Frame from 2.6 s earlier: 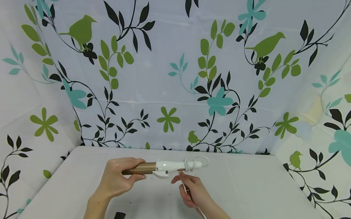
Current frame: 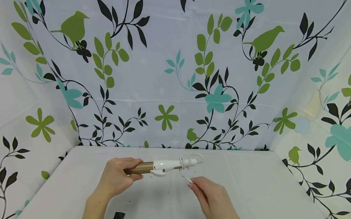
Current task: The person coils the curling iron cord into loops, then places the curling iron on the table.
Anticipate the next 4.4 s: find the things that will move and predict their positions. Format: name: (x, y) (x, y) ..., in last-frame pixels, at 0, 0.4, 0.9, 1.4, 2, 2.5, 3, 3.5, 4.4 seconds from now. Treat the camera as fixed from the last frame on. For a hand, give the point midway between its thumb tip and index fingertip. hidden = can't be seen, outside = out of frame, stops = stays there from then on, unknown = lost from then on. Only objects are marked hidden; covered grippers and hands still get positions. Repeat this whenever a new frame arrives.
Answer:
white and gold curling iron with cord: (161, 165) (162, 167) (163, 168) (165, 170) (165, 171) (165, 173) (166, 175) (165, 176) (166, 173)
left hand: (140, 168) (141, 170) (142, 170) (144, 172) (144, 174) stops
right hand: (185, 185) (188, 187) (195, 178) (191, 181) (191, 160) (189, 155) (188, 154) (183, 163) (187, 168)

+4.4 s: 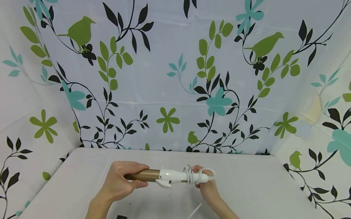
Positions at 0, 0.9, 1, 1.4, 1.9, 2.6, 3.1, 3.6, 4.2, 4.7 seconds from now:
white and gold curling iron with cord: (167, 175) (161, 168) (161, 168) (161, 168) (161, 168) (160, 168) (159, 168) (160, 168) (162, 170) (163, 172)
left hand: (146, 177) (140, 171) (140, 171) (139, 169) (139, 170) (138, 171) (138, 171) (138, 171) (141, 172) (142, 173)
right hand: (188, 170) (180, 175) (178, 177) (173, 184) (171, 193) (172, 195) (174, 191) (174, 192) stops

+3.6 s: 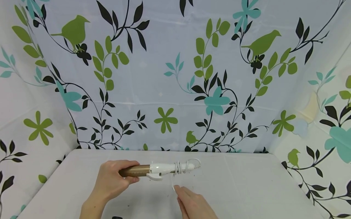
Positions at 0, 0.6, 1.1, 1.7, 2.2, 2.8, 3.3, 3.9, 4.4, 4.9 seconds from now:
white and gold curling iron with cord: (158, 169) (160, 171) (161, 173) (163, 173) (165, 175) (164, 173) (166, 175) (165, 178) (163, 180) (163, 174)
left hand: (136, 172) (139, 173) (140, 175) (142, 176) (145, 178) (144, 177) (145, 178) (144, 181) (142, 180) (141, 177)
right hand: (173, 193) (170, 194) (171, 194) (180, 189) (189, 183) (192, 159) (193, 154) (186, 157) (180, 166) (176, 179)

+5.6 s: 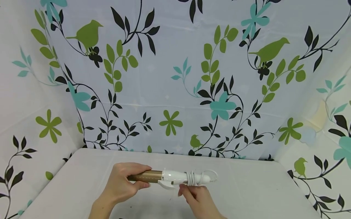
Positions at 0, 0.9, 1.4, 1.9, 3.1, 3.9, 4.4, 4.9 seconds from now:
white and gold curling iron with cord: (169, 176) (163, 171) (162, 170) (164, 171) (164, 172) (166, 175) (168, 175) (169, 175)
left hand: (149, 177) (143, 173) (141, 173) (142, 173) (143, 174) (145, 176) (148, 177) (148, 178)
right hand: (176, 190) (177, 200) (176, 197) (180, 205) (183, 201) (188, 198) (194, 190) (195, 173)

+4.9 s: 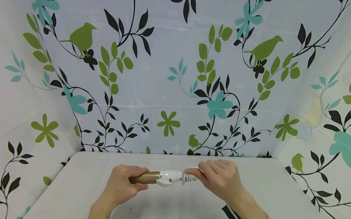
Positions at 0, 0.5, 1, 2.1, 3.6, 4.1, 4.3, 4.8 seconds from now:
right hand: (193, 173) (193, 162) (187, 161) (180, 183) (169, 203) (169, 208) (168, 209) (168, 212)

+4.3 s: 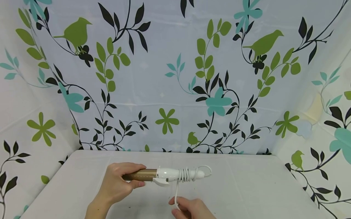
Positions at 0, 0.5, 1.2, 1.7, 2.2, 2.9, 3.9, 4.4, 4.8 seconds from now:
white and gold curling iron with cord: (164, 175) (164, 175) (164, 175) (165, 175) (165, 175) (165, 176) (166, 179) stops
right hand: (167, 208) (166, 211) (167, 211) (173, 214) (178, 196) (185, 160) (187, 157) (184, 167) unknown

